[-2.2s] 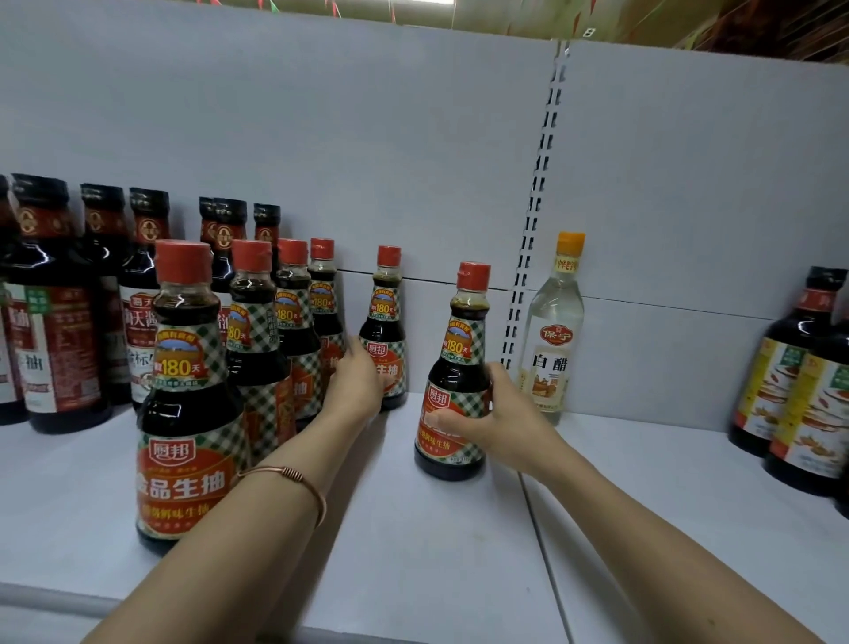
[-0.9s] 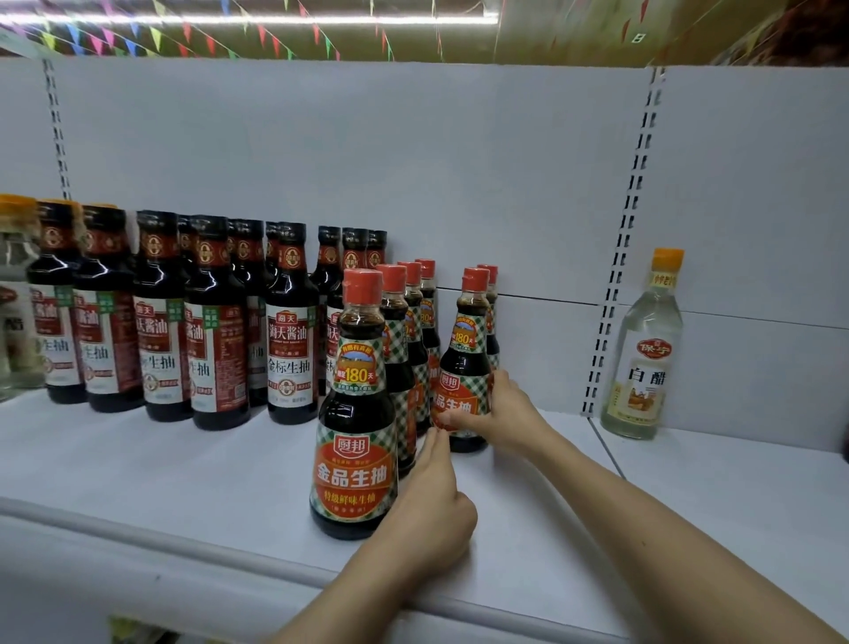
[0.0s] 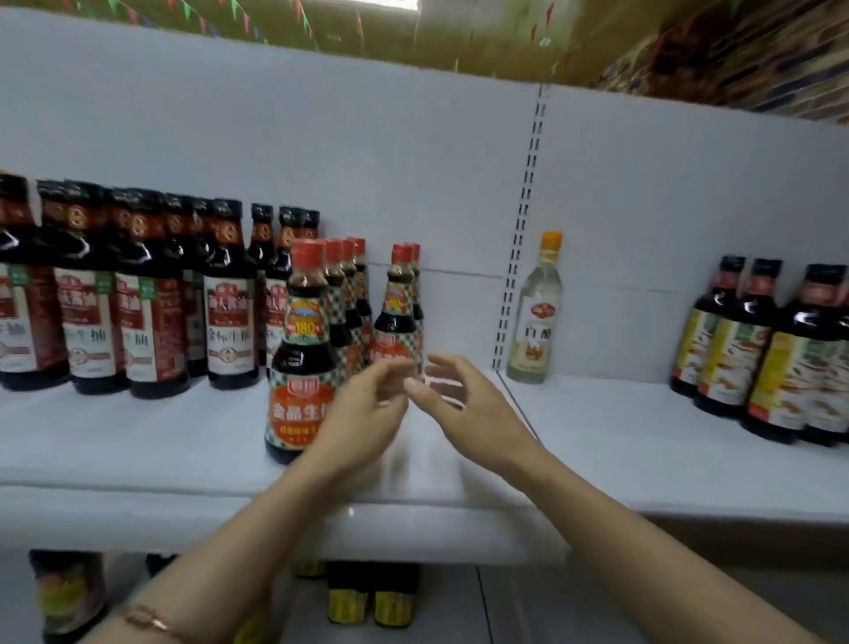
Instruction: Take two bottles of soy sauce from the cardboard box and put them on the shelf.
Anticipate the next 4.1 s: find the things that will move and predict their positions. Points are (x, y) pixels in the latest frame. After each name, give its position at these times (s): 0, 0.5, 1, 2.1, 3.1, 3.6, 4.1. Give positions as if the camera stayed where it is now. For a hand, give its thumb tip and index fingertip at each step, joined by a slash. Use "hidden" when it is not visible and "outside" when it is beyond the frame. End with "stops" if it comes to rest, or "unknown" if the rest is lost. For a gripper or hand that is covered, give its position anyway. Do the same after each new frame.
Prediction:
left hand: (404, 390)/(419, 360) (432, 458)/(441, 441) unknown
right hand: (406, 380)/(419, 351) (423, 401)/(407, 367) outside unknown

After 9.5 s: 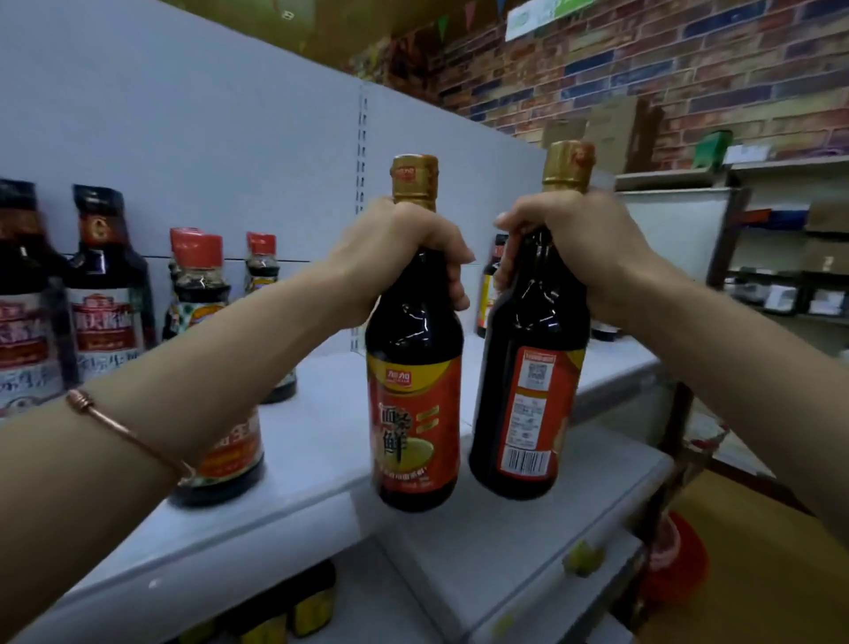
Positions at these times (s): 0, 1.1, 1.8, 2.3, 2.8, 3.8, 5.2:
gold-necked soy sauce bottle with red label: (414, 345) (326, 339) (345, 329) (342, 327) (354, 319) (357, 314) (335, 305)
gold-necked soy sauce bottle with red label: (537, 335) (363, 324) (343, 315) (328, 306) (326, 300) (345, 288) (345, 288)
left hand: (461, 265)/(455, 273) (351, 260)/(323, 248) (377, 381)/(313, 315) (372, 373)/(312, 329) (377, 381)/(329, 331) (375, 374)/(335, 343) (325, 388)/(300, 346)
right hand: (493, 218)/(502, 238) (327, 242)/(336, 264) (321, 295)/(318, 290) (316, 318)/(325, 283) (318, 323)/(326, 297) (362, 357)/(343, 337) (339, 341)/(328, 325)

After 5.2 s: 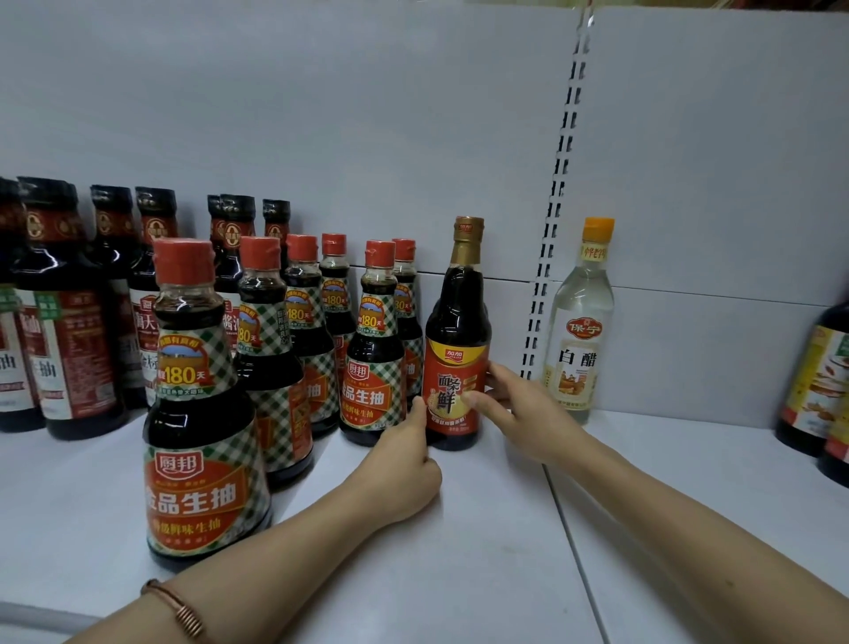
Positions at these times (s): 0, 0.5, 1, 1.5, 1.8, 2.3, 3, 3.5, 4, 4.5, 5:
left hand: (425, 449)/(419, 382) (426, 450)/(421, 388) (318, 601)/(337, 541) unknown
right hand: (461, 391)/(465, 363) (458, 392)/(467, 363) (313, 557)/(326, 546) unknown

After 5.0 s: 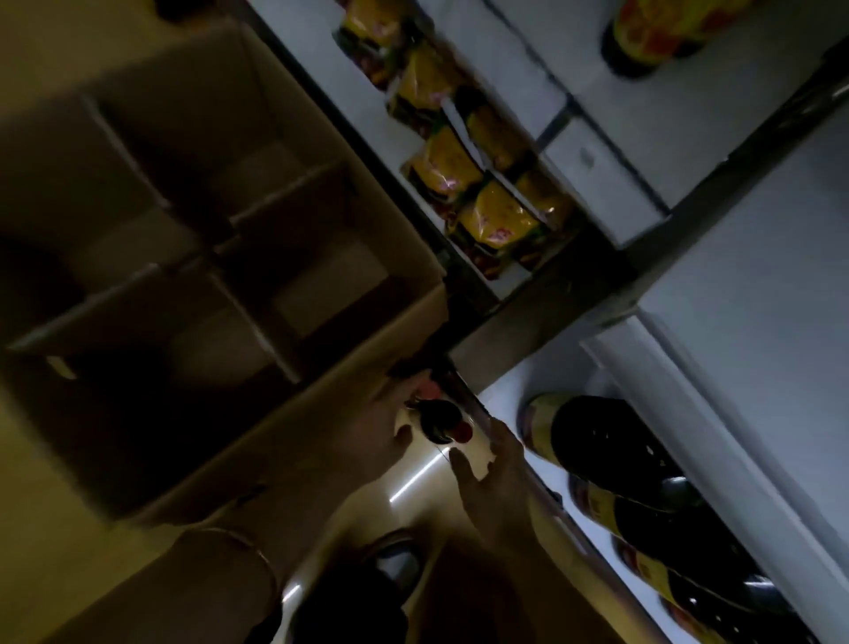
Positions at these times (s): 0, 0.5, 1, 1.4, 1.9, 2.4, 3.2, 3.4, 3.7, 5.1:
gold-necked soy sauce bottle with red label: (423, 397) (427, 384) (375, 470) outside hidden hidden hidden hidden hidden hidden
gold-necked soy sauce bottle with red label: (444, 424) (452, 426) (455, 514) outside hidden hidden hidden hidden hidden hidden
left hand: (417, 425)/(424, 364) (442, 400)/(435, 382) (412, 486)/(390, 486) outside unknown
right hand: (452, 451)/(487, 416) (426, 416)/(435, 409) (436, 509)/(441, 505) outside unknown

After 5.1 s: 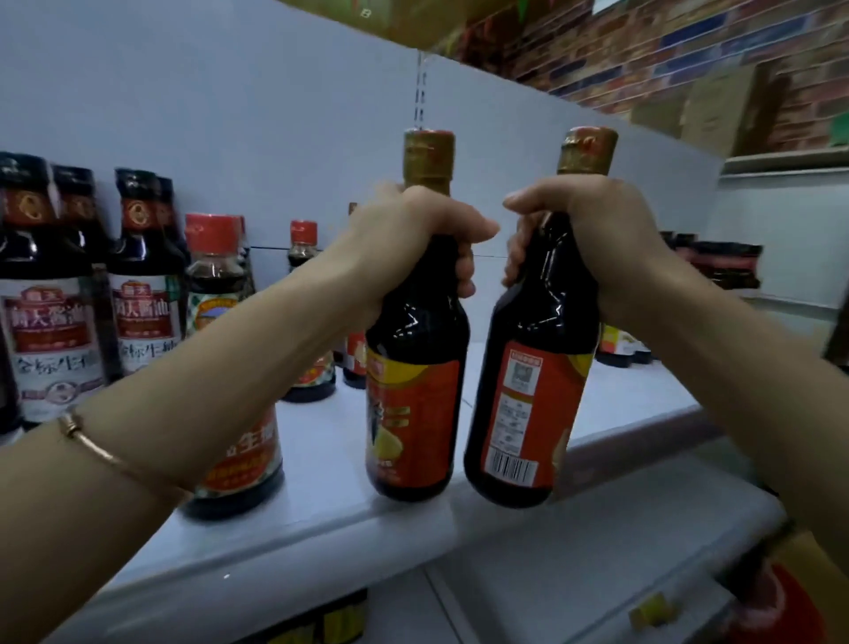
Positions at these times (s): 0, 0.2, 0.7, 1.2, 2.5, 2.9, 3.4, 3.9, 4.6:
gold-necked soy sauce bottle with red label: (418, 329) (419, 317) (415, 323) (403, 316) (402, 319) (395, 316) (415, 311) stops
gold-necked soy sauce bottle with red label: (544, 332) (504, 319) (457, 321) (447, 312) (459, 333) (457, 331) (455, 335) (420, 335) (398, 333)
left hand: (489, 236)/(465, 244) (463, 239)/(453, 247) (417, 260)/(432, 278) (417, 244)/(422, 258) (413, 425)/(378, 379) (411, 412)/(370, 375) (439, 431)/(412, 391) (428, 441)/(398, 390) (401, 429)/(379, 395)
right hand: (501, 202)/(522, 228) (460, 221)/(476, 240) (419, 249)/(430, 263) (418, 238)/(423, 260) (449, 296)/(440, 303) (444, 290)/(439, 300) (447, 341)/(433, 292) (411, 422)/(415, 360) (384, 415)/(407, 361)

